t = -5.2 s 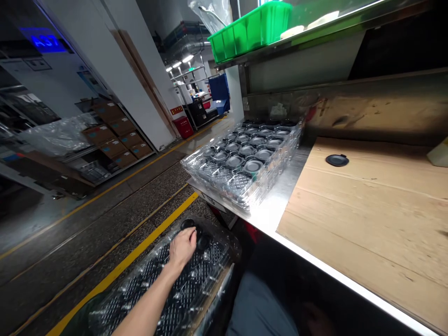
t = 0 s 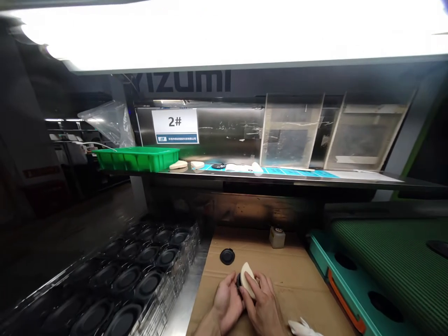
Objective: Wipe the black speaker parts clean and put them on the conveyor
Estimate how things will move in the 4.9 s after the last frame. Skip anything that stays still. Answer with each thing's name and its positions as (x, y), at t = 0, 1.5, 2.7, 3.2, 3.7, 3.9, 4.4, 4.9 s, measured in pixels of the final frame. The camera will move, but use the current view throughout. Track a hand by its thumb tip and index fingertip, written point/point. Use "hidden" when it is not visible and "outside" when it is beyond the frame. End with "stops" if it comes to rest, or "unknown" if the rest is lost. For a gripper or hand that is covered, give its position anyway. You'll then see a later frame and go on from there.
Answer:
black round speaker part: (239, 283) (244, 282) (249, 282) (247, 283) (248, 286) (251, 281) stops
cream half-round sponge: (247, 278) (256, 290) (253, 293) (253, 278) (252, 283) (267, 275) (255, 304) (263, 289)
left hand: (238, 269)/(246, 270) (239, 265)/(249, 267) (247, 272)/(255, 271) stops
right hand: (246, 290)/(243, 274) (255, 295)/(253, 279) (258, 288)/(253, 276) (255, 281)/(253, 269) (256, 284)/(253, 270) (267, 276)/(265, 264) (254, 293)/(252, 293) (263, 284)/(257, 278)

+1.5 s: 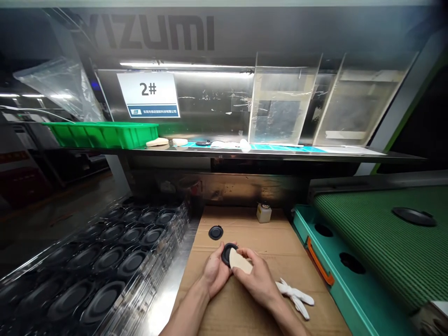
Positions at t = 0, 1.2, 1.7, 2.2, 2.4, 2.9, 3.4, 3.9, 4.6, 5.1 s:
cream half-round sponge: (239, 261) (237, 264) (238, 251) (237, 255) (251, 247) (239, 273) (246, 260) (248, 263) (231, 262) (257, 247)
left hand: (225, 241)/(234, 242) (232, 246)/(240, 245) stops
right hand: (238, 265)/(238, 252) (242, 259)/(237, 249) (240, 253)/(239, 243) (240, 256)/(238, 244) (251, 249)/(250, 239) (238, 264)/(236, 264) (247, 256)/(242, 251) (249, 257)/(246, 255) (236, 252)/(236, 248) (258, 244)/(258, 240)

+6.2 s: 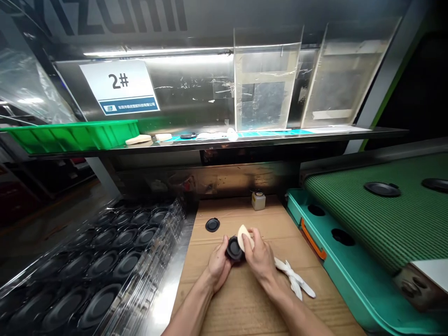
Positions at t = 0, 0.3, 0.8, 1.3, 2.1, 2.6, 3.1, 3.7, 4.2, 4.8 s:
black round speaker part: (234, 249) (226, 244) (228, 247) (231, 250) (225, 246) (223, 245) (224, 244) stops
cream half-round sponge: (244, 237) (252, 235) (246, 242) (242, 253) (244, 251) (251, 240) stops
white wiping cloth: (294, 279) (294, 279) (294, 279) (294, 279) (294, 279) (294, 279) (262, 276) (220, 249) (216, 241) (226, 237)
left hand: (228, 236)/(241, 238) (221, 233)/(233, 235) (219, 233)/(233, 234) (227, 235)/(237, 234) (217, 232)/(232, 235) (212, 232)/(229, 233) (211, 232)/(229, 233) (214, 233)/(230, 233) (217, 233)/(232, 233) (224, 235)/(233, 233)
right hand: (246, 237)/(246, 233) (254, 233)/(254, 231) (247, 237)/(246, 237) (243, 246)/(240, 248) (244, 243)/(243, 245) (264, 227)/(265, 229) (263, 270)/(258, 266) (230, 253)/(226, 253) (228, 248)/(224, 248) (232, 242)/(227, 238)

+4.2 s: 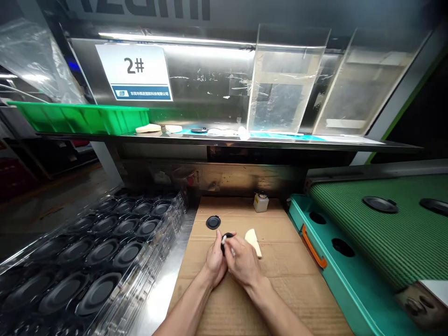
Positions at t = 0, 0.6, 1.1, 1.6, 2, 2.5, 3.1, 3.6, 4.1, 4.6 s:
black round speaker part: (227, 243) (231, 244) (231, 242) (231, 242) (231, 238) (225, 239) (223, 238) (226, 245) (220, 238) (226, 237)
cream half-round sponge: (253, 242) (253, 242) (253, 242) (253, 242) (253, 242) (253, 242) (248, 233) (231, 237) (240, 234) (258, 232)
white wiping cloth: (225, 239) (231, 236) (234, 235) (235, 240) (246, 255) (261, 277) (262, 282) stops
left hand: (221, 231)/(235, 232) (228, 234)/(237, 232) (226, 234)/(233, 231) (226, 234)/(233, 233) (228, 235)/(234, 234) (219, 233)/(225, 228) (217, 233)/(224, 228) (225, 235)/(233, 233) (213, 232)/(220, 225) (226, 236)/(221, 223)
right hand: (231, 247)/(226, 246) (236, 241)/(230, 237) (237, 242)/(231, 239) (237, 247)/(233, 244) (232, 245)/(226, 240) (252, 251)/(254, 259) (247, 238)/(246, 227) (231, 254)/(223, 243) (242, 240)/(241, 224) (255, 235)/(259, 224)

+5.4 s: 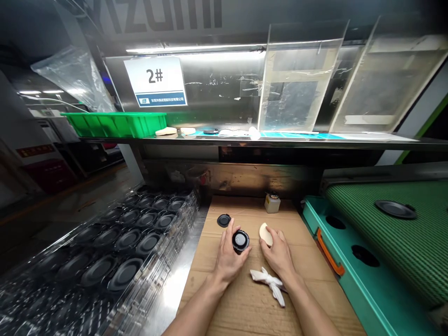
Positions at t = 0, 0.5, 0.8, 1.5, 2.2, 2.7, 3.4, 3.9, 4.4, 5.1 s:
black round speaker part: (240, 241) (235, 249) (236, 255) (225, 240) (226, 214) (224, 217) stops
black round speaker part: (395, 210) (395, 210) (395, 210) (395, 210) (395, 210) (395, 210) (268, 222) (232, 236) (239, 240) (235, 236)
cream half-round sponge: (265, 234) (265, 234) (264, 234) (266, 234) (267, 230) (270, 231) (270, 236) (265, 230) (246, 236) (263, 234)
left hand: (246, 248)/(233, 222) (239, 240)/(236, 240) (247, 260)/(244, 241) (232, 242)/(223, 222) (230, 217)/(224, 203) (348, 196)/(337, 186) (281, 224)/(270, 212) (229, 228)/(236, 227) (237, 233)/(249, 232) (228, 229)/(237, 228)
right hand: (265, 239)/(266, 227) (265, 239)/(266, 227) (265, 238)/(265, 227) (265, 238)/(265, 227) (265, 238)/(265, 225) (266, 239)/(268, 225) (268, 238)/(267, 227) (264, 236)/(264, 224) (245, 247)/(243, 233) (262, 237)/(262, 229)

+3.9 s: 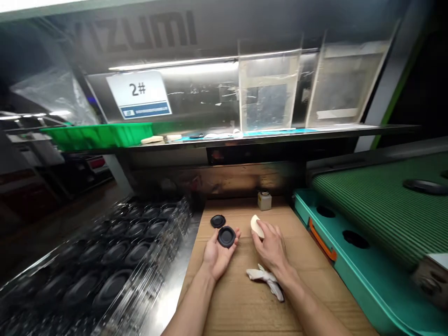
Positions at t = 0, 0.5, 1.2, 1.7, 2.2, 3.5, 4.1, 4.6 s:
black round speaker part: (226, 236) (233, 239) (229, 236) (229, 236) (232, 237) (232, 237) (238, 243) (237, 241)
cream half-round sponge: (257, 226) (238, 234) (256, 230) (265, 238) stops
white wiping cloth: (266, 279) (266, 279) (266, 279) (264, 278) (268, 195) (258, 196) (238, 232) (238, 235)
left hand: (221, 228)/(229, 227) (230, 232)/(242, 229) (221, 230)/(230, 228) (222, 229)/(231, 227) (223, 228)/(232, 228) (222, 229)/(232, 228) (234, 232)/(242, 232) (234, 232)/(242, 230)
right hand: (256, 232)/(256, 221) (238, 245)/(236, 231) (255, 233)/(255, 226) (255, 270)/(252, 259) (269, 197)/(266, 195) (258, 199)/(257, 197) (242, 238)/(237, 234) (241, 243)/(235, 238)

